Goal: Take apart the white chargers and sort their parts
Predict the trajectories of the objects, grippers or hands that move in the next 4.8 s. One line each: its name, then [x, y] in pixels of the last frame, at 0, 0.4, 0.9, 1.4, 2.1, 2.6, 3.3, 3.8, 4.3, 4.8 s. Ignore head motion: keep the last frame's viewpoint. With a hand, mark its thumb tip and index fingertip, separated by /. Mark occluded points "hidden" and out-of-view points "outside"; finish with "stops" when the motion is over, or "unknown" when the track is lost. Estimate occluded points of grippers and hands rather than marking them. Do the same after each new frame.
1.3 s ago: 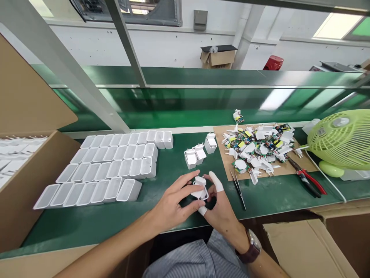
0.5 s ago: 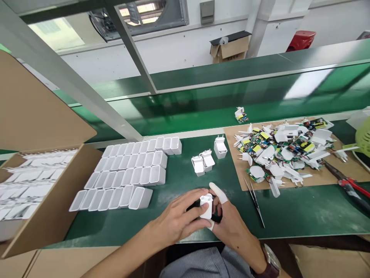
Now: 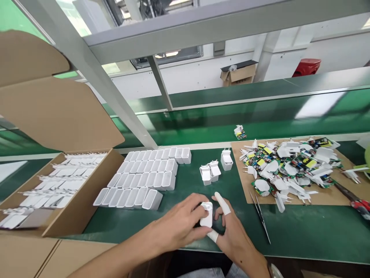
white charger: [206, 215] [200, 144] [206, 152] stops
white charger: [206, 175] [206, 175] [206, 175] [213, 161] [210, 157] [216, 152] stops
white charger: [214, 171] [214, 171] [214, 171] [220, 160] [220, 156] [223, 151] stops
white charger: [227, 160] [227, 160] [227, 160] [227, 157] [226, 154] [231, 151] stops
circuit board with plug cap: [239, 132] [239, 132] [239, 132] [239, 132] [239, 132] [200, 130] [207, 127] [224, 205] [214, 205] [215, 211]
left hand: [208, 231]/[206, 222] [205, 150]/[200, 147] [211, 189]/[209, 153] [215, 169]/[222, 143] [208, 169]/[212, 141] [209, 141]/[208, 129] [208, 142]/[207, 119] [223, 220]/[236, 213] unknown
right hand: [211, 225]/[216, 195] [212, 221]/[211, 196] [233, 172]/[229, 146] [222, 167]/[219, 152] [224, 162]/[215, 142] [235, 152]/[227, 127] [270, 182]/[270, 158] [262, 213]/[259, 205] [241, 211]/[226, 190] [229, 224]/[217, 200]

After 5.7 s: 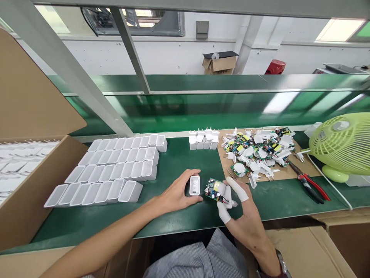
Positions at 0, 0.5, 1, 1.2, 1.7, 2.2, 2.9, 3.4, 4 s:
circuit board with plug cap: [216, 191] [198, 189] [196, 187] [195, 186] [194, 184] [191, 186] [191, 176] [189, 175] [195, 167]
left hand: [201, 200]/[200, 171] [193, 196]/[193, 167] [193, 194]/[194, 167] [194, 195]/[194, 167] [196, 195]/[193, 166] [194, 199]/[197, 168] [184, 176]/[188, 159] [186, 173]/[187, 160] [197, 196]/[185, 165]
right hand: [225, 201]/[227, 179] [211, 201]/[205, 179] [208, 198]/[200, 177] [208, 196]/[201, 176] [208, 193]/[201, 172] [207, 193]/[209, 174] [203, 192]/[194, 180] [201, 191]/[192, 181] [205, 177]/[198, 176]

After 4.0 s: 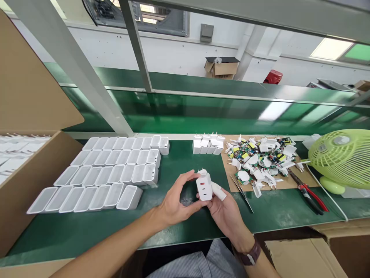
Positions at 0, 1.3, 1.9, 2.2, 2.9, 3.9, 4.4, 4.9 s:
circuit board with plug cap: [203, 174] [204, 182] [204, 183] [205, 183] [188, 140] hidden hidden hidden
white charger shell: [204, 188] [206, 187] [207, 187] [207, 187] [190, 145] stops
white charger shell: [164, 144] [164, 144] [164, 144] [164, 144] hidden [194, 180] [197, 180] [192, 180]
left hand: [203, 204]/[193, 171] [206, 203]/[205, 178] [206, 195]/[211, 190] [208, 198]/[211, 190] [192, 146]/[187, 144] [202, 189]/[196, 191] [197, 192]/[200, 172] [193, 187]/[198, 170]
right hand: [212, 185]/[204, 182] [210, 198]/[206, 191] [208, 197]/[211, 183] [210, 199]/[211, 182] [207, 195]/[213, 178] [261, 176]/[260, 165] [280, 161]/[279, 147] [219, 204]/[210, 182]

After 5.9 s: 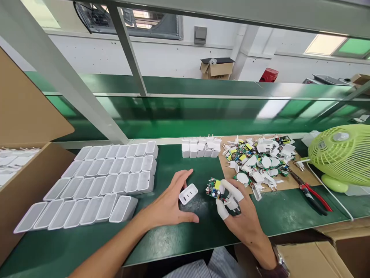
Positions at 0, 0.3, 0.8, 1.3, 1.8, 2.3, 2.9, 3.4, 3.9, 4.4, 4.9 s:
white charger shell: [188, 194] [192, 196] [191, 197] [192, 196] [192, 196] [199, 195] [201, 194] [198, 191] [197, 190] [201, 195] [201, 196]
circuit board with plug cap: [216, 189] [209, 200] [203, 200] [202, 198] [202, 197] [195, 191] [196, 189] [193, 186] [190, 183] [195, 183] [200, 182]
left hand: [197, 220]/[193, 171] [198, 208]/[200, 184] [195, 199]/[200, 184] [197, 200]/[200, 185] [199, 201]/[200, 185] [199, 204]/[201, 179] [189, 194]/[188, 164] [190, 186]/[193, 175] [188, 182]/[190, 176] [199, 207]/[190, 177] [198, 208]/[190, 180]
right hand: [223, 199]/[223, 180] [217, 211]/[220, 189] [211, 211]/[211, 188] [210, 210]/[211, 185] [210, 209]/[211, 183] [217, 205]/[211, 193] [208, 202]/[198, 192] [203, 200]/[197, 191] [202, 200]/[196, 190] [206, 191]/[198, 190] [206, 192]/[199, 190]

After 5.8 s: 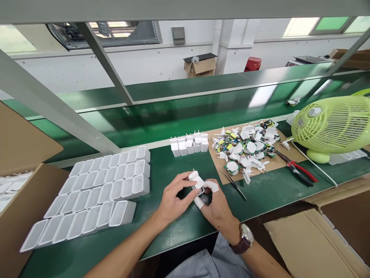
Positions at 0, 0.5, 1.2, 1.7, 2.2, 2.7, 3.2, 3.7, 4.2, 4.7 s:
white charger shell: [197, 184] [197, 186] [167, 152] stops
circuit board with plug cap: [195, 179] [195, 182] [164, 147] hidden hidden hidden hidden hidden hidden hidden
white charger shell: [140, 185] [140, 185] [140, 185] [140, 185] [166, 183] [189, 183] [188, 184] [181, 183] [180, 186] [182, 182]
circuit board with plug cap: hidden hidden hidden hidden hidden hidden [266, 118] [202, 187] [196, 187] [200, 185]
left hand: [196, 190]/[196, 185] [197, 196]/[202, 187] [169, 154]/[164, 153] [120, 189]/[118, 180] [162, 193]/[163, 194] [189, 192]/[191, 179] [186, 194]/[188, 178] [181, 189]/[180, 173] [180, 195]/[180, 172] [180, 194]/[177, 168]
right hand: [200, 194]/[201, 187] [200, 196]/[202, 180] [198, 195]/[201, 177] [197, 198]/[199, 183] [225, 181]/[226, 167] [261, 147]/[254, 131] [263, 108]/[260, 114] [213, 164]/[211, 171] [208, 192]/[194, 177] [209, 191]/[203, 177]

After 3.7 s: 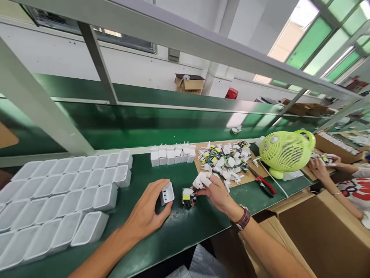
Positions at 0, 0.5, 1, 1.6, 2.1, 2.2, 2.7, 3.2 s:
white charger shell: [167, 193] [165, 197] [167, 193] [167, 208] stops
circuit board with plug cap: [189, 198] [182, 198] [189, 195] [192, 194] [179, 206] [178, 205] [175, 205] [175, 204]
left hand: [168, 199]/[170, 181] [166, 206]/[170, 181] [165, 205]/[166, 177] [176, 226]/[177, 199] [175, 207]/[172, 195] [175, 207]/[172, 195] [173, 206]/[172, 195] [176, 209]/[173, 196]
right hand: [202, 175]/[198, 182] [193, 203]/[181, 187] [196, 202]/[193, 186] [199, 203]/[201, 185] [187, 217]/[185, 195] [187, 215]/[185, 194] [186, 216]/[179, 194] [186, 215]/[179, 191]

